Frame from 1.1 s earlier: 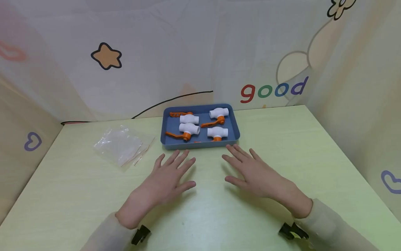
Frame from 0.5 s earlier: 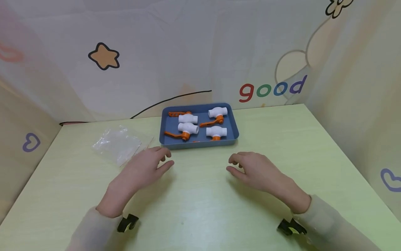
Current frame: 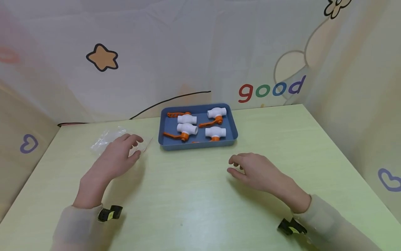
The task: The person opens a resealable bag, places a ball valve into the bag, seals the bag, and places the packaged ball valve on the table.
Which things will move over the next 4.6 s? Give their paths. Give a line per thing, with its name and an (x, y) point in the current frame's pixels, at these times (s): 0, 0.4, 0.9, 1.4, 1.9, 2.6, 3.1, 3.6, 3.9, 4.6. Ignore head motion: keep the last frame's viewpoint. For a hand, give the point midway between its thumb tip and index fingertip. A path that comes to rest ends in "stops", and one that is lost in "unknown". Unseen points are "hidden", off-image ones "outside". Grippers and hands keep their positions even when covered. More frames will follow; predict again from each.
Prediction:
clear resealable plastic bag: (120, 146) (121, 148) (123, 149) (124, 152) (127, 150) (134, 147) (149, 148) (172, 155) (186, 159) (197, 167)
left hand: (147, 146) (130, 151) (138, 154) (142, 153) (146, 150) (151, 144) (164, 146) (183, 152) (196, 157) (206, 165)
right hand: (229, 167) (230, 167) (232, 168) (231, 167) (232, 168) (230, 168) (227, 167) (220, 161) (214, 161) (209, 166)

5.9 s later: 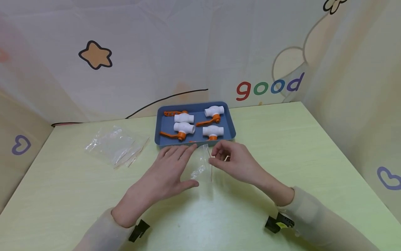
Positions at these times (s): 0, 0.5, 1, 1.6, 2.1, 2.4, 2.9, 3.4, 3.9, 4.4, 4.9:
right hand: (212, 157) (208, 158) (207, 158) (205, 160) (207, 158) (208, 158) (219, 139) (219, 131) stops

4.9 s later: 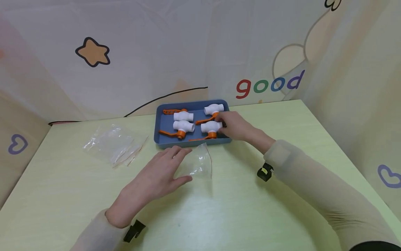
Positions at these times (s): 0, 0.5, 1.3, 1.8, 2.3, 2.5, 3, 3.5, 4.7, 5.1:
clear resealable plastic bag: (196, 161) (196, 161) (192, 159) (188, 154) (191, 153) (192, 152) (195, 151) (197, 151) (201, 152) (200, 152)
white ball valve with orange handle: (212, 128) (212, 123) (222, 119) (229, 125) (223, 134) (220, 138) (217, 140) (212, 143) (203, 148) (202, 149)
left hand: (194, 162) (195, 162) (190, 159) (186, 155) (191, 154) (191, 153) (193, 153) (197, 152) (204, 153) (204, 153)
right hand: (218, 127) (218, 121) (230, 115) (237, 120) (232, 129) (230, 132) (227, 135) (222, 137) (213, 141) (212, 141)

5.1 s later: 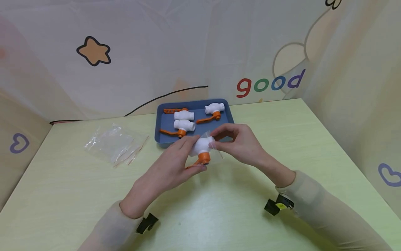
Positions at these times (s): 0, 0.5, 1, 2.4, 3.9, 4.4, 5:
clear resealable plastic bag: (201, 151) (202, 150) (201, 151) (203, 153) (208, 154) stops
white ball valve with orange handle: (202, 147) (202, 149) (200, 148) (200, 150) (204, 152) (206, 153) (207, 155)
left hand: (205, 151) (209, 153) (206, 150) (199, 136) (194, 136) (195, 140) (199, 140)
right hand: (212, 139) (212, 141) (212, 138) (212, 136) (219, 134) stops

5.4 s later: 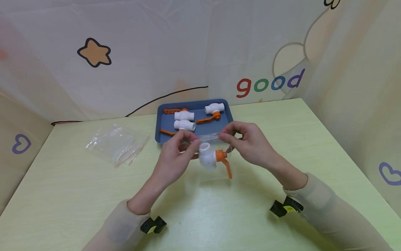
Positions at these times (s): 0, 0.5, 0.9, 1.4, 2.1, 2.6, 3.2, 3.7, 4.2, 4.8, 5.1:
clear resealable plastic bag: (212, 156) (210, 157) (210, 159) (211, 156) (210, 158) (211, 161) (211, 162) (209, 160) (209, 155) (208, 139) (210, 139)
white ball valve with orange handle: (209, 156) (206, 156) (207, 159) (209, 156) (207, 159) (211, 162) (208, 163) (206, 160) (205, 156) (208, 145) (210, 145)
left hand: (202, 141) (203, 143) (204, 144) (206, 145) (210, 149) (211, 152) (210, 152) (209, 150) (203, 142) (197, 136) (199, 136)
right hand: (221, 138) (219, 140) (216, 142) (215, 144) (214, 151) (215, 153) (219, 152) (219, 151) (224, 137) (214, 144) (214, 145)

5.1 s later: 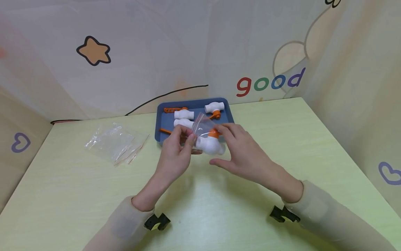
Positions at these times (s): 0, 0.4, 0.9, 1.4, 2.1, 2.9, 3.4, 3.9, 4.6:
clear resealable plastic bag: (210, 138) (211, 140) (216, 143) (227, 141) (255, 134) (269, 127) (278, 122) (280, 122) (283, 124)
white ball valve with orange handle: (210, 144) (212, 146) (217, 149) (229, 147) (256, 137) (270, 129) (278, 124) stops
left hand: (198, 135) (200, 137) (205, 139) (204, 143) (198, 159) (193, 165) (192, 167) (189, 168) (175, 157)
right hand: (213, 144) (214, 144) (219, 147) (230, 145) (256, 138) (270, 133) (277, 128) (275, 123) (255, 135)

